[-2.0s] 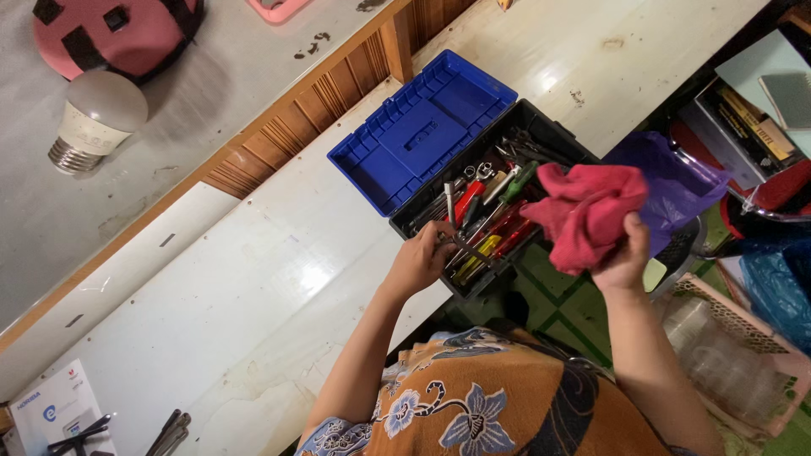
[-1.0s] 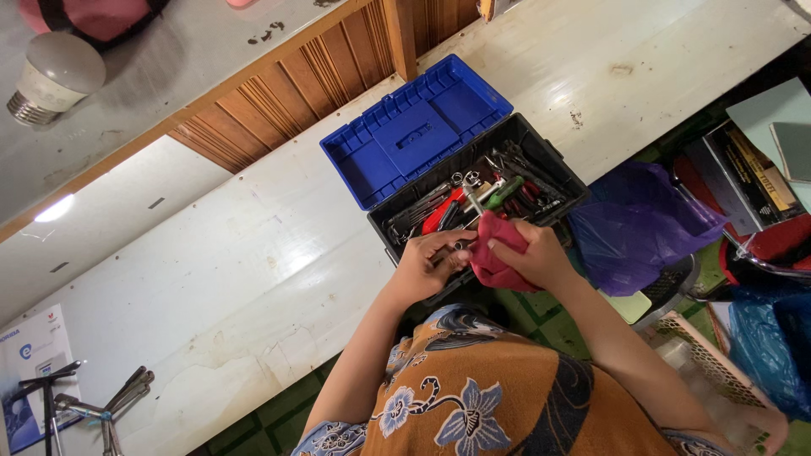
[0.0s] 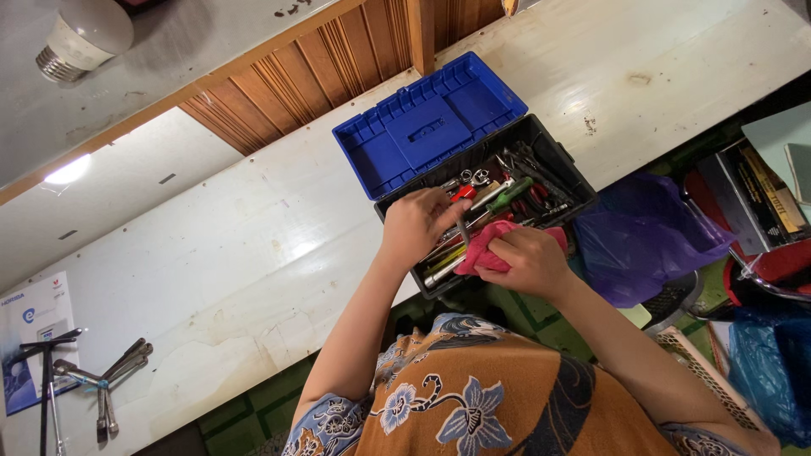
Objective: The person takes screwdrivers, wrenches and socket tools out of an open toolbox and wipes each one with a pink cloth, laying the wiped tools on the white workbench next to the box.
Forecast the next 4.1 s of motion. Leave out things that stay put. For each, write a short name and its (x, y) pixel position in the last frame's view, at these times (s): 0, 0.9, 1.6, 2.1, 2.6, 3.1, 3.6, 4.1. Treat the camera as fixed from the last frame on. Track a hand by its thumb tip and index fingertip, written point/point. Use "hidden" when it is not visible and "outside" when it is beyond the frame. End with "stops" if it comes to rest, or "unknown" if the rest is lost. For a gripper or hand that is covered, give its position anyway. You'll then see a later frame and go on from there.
pink cloth: (494, 246) (485, 249) (490, 230) (490, 244) (521, 200) (498, 218) (494, 244) (485, 247)
silver Y-shaped socket wrench: (468, 250) (458, 255) (489, 206) (480, 215) (464, 235) (462, 252) (473, 248) (458, 236)
left hand: (465, 207)/(445, 209) (443, 191)/(430, 207) (447, 226)/(451, 236) (445, 222)/(433, 237) (439, 228)/(423, 235) (462, 247)/(447, 242) (457, 235)/(439, 232) (448, 241)/(437, 253)
right hand: (478, 265)/(493, 249) (472, 271)/(484, 248) (483, 227)/(497, 212) (488, 240)/(495, 225) (520, 233)/(529, 202) (485, 268)/(462, 229) (482, 257)/(488, 248) (489, 247)/(477, 232)

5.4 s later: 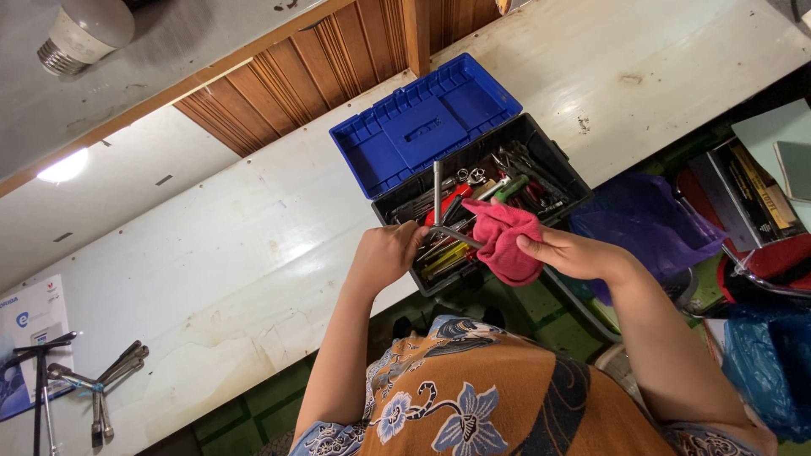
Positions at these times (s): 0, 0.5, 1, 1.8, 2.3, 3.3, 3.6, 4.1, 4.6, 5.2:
pink cloth: (507, 241) (482, 271) (500, 274) (510, 221) (499, 287) (515, 246) (534, 216) (517, 238) (486, 249) (494, 250)
silver Y-shaped socket wrench: (438, 228) (469, 249) (459, 239) (467, 239) (455, 246) (468, 266) (485, 236) (464, 249) (470, 237) (455, 237)
left hand: (427, 231)/(412, 241) (460, 253)/(446, 250) (446, 237)/(434, 244) (450, 238)/(453, 263) (443, 240)/(434, 262) (468, 245)/(458, 223) (462, 237)/(456, 229) (466, 242)/(456, 241) (477, 262)/(475, 249) (463, 256)/(461, 224)
right hand: (520, 241)/(499, 233) (471, 298)/(478, 254) (483, 258)/(483, 255) (490, 235)/(507, 226) (487, 265)/(485, 265) (472, 270)/(483, 257) (490, 243)/(506, 232) (474, 262)/(486, 251) (468, 257)/(487, 246) (477, 258)/(492, 245)

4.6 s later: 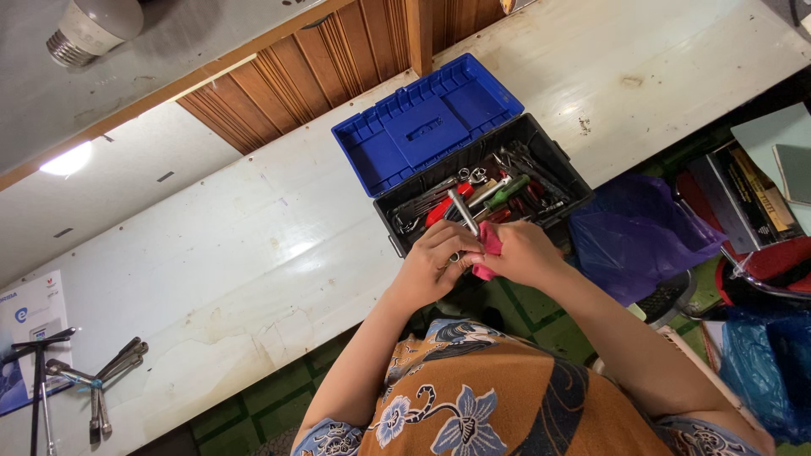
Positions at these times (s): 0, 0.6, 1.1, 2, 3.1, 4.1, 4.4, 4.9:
pink cloth: (488, 248) (497, 250) (514, 236) (510, 238) (499, 254) (489, 245) (516, 210) (506, 281)
silver Y-shaped socket wrench: (473, 236) (457, 235) (458, 251) (455, 245) (455, 227) (462, 272) (469, 236) (469, 237)
left hand: (480, 260)/(478, 248) (466, 255)/(464, 223) (443, 208)/(434, 185) (439, 205)/(419, 208) (452, 232)/(446, 230) (469, 262)/(469, 273) (460, 248)/(471, 257) (456, 242)/(459, 249)
right hand: (471, 256)/(489, 245) (479, 257)/(494, 244) (490, 262)/(508, 249) (491, 259)/(503, 248) (491, 244)/(494, 240) (499, 246)/(496, 245) (506, 212)/(511, 212) (517, 209)/(512, 244)

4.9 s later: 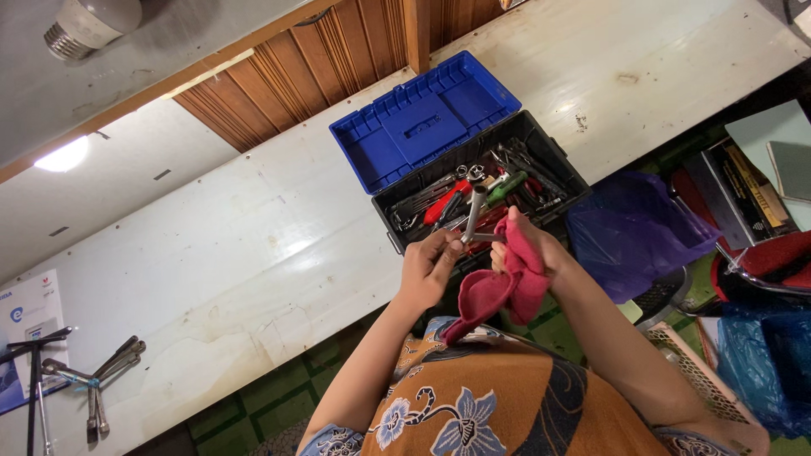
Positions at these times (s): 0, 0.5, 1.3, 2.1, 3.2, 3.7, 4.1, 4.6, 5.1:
pink cloth: (504, 281) (493, 268) (500, 281) (507, 248) (520, 231) (482, 256) (503, 263) (520, 183) (465, 239)
silver Y-shaped socket wrench: (468, 237) (456, 231) (448, 236) (444, 216) (488, 253) (469, 238) (444, 219) (444, 216) (458, 220)
left hand: (455, 242)/(458, 249) (441, 232)/(454, 250) (436, 234)/(446, 255) (438, 221)/(446, 238) (481, 259)/(458, 251) (458, 242)/(445, 236) (432, 223)/(416, 223) (437, 219)/(419, 219) (440, 222)/(434, 214)
right hand: (515, 208)/(511, 244) (514, 253)/(500, 255) (508, 261)/(500, 268) (533, 228)/(518, 211) (535, 201)/(524, 219) (471, 245)/(477, 219) (489, 240)/(483, 234) (552, 193)/(534, 148) (475, 268)/(467, 208)

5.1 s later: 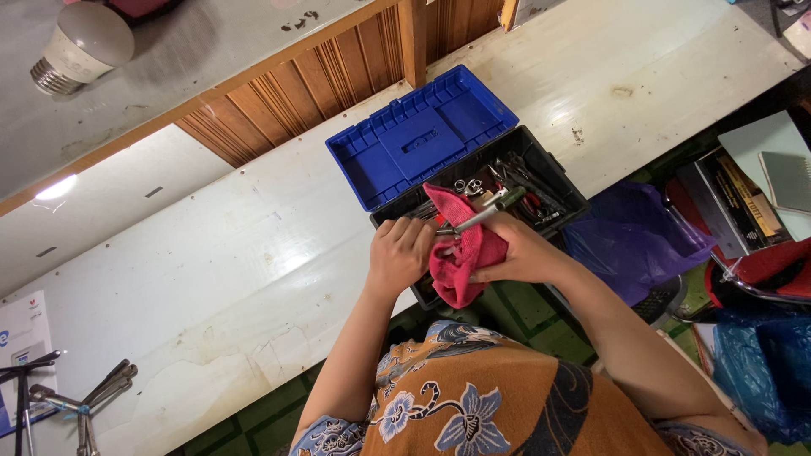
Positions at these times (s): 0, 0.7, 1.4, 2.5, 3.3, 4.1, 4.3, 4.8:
pink cloth: (463, 250) (481, 238) (504, 213) (478, 249) (476, 250) (489, 240) (475, 252) (465, 261)
silver Y-shaped socket wrench: (456, 231) (465, 224) (489, 206) (458, 248) (458, 247) (473, 225) (457, 240) (438, 244)
left hand: (438, 233)/(432, 225) (443, 253)/(446, 219) (440, 229)/(439, 208) (437, 206)/(414, 221) (447, 220)/(420, 231) (458, 242)/(447, 239) (468, 245)/(457, 227) (446, 239)/(431, 236)
right hand: (473, 278)/(465, 218) (477, 248)/(491, 230) (500, 227)/(511, 208) (472, 263)/(487, 243) (472, 262)/(492, 248) (481, 246)/(492, 226) (475, 263)/(480, 239) (466, 274)/(472, 242)

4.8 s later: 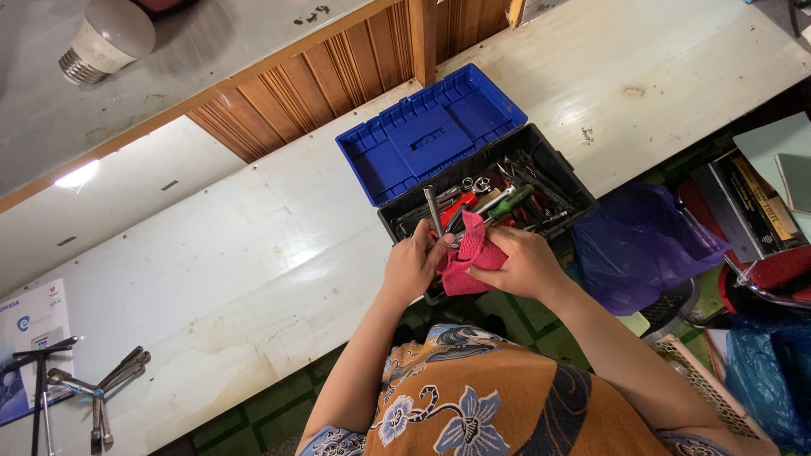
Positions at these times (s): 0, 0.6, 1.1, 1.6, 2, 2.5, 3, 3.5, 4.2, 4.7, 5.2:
pink cloth: (470, 258) (464, 273) (446, 303) (401, 295) (340, 332) (254, 373) (232, 382) (239, 370) (288, 318) (416, 257) (548, 214)
silver Y-shaped socket wrench: (444, 241) (396, 255) (403, 295) (343, 327) (213, 380) (138, 405) (142, 386) (146, 383) (105, 390) stops
left hand: (451, 236)/(436, 233) (392, 241)/(398, 251) (403, 291)/(413, 284) (352, 333)/(351, 335) (225, 383)/(232, 385) (153, 403)/(155, 403) (154, 385)/(151, 384) (159, 382)/(147, 386) (220, 332)/(191, 326) (362, 270)/(349, 251) (487, 234)/(485, 216)
right hand: (471, 272)/(477, 239) (475, 293)/(463, 246) (444, 304)/(432, 287) (404, 291)/(394, 283) (338, 327)/(332, 315) (249, 372)/(248, 360) (226, 384)/(229, 369) (235, 372)/(236, 358) (288, 326)/(286, 303) (421, 267)/(421, 247) (554, 220)/(558, 200)

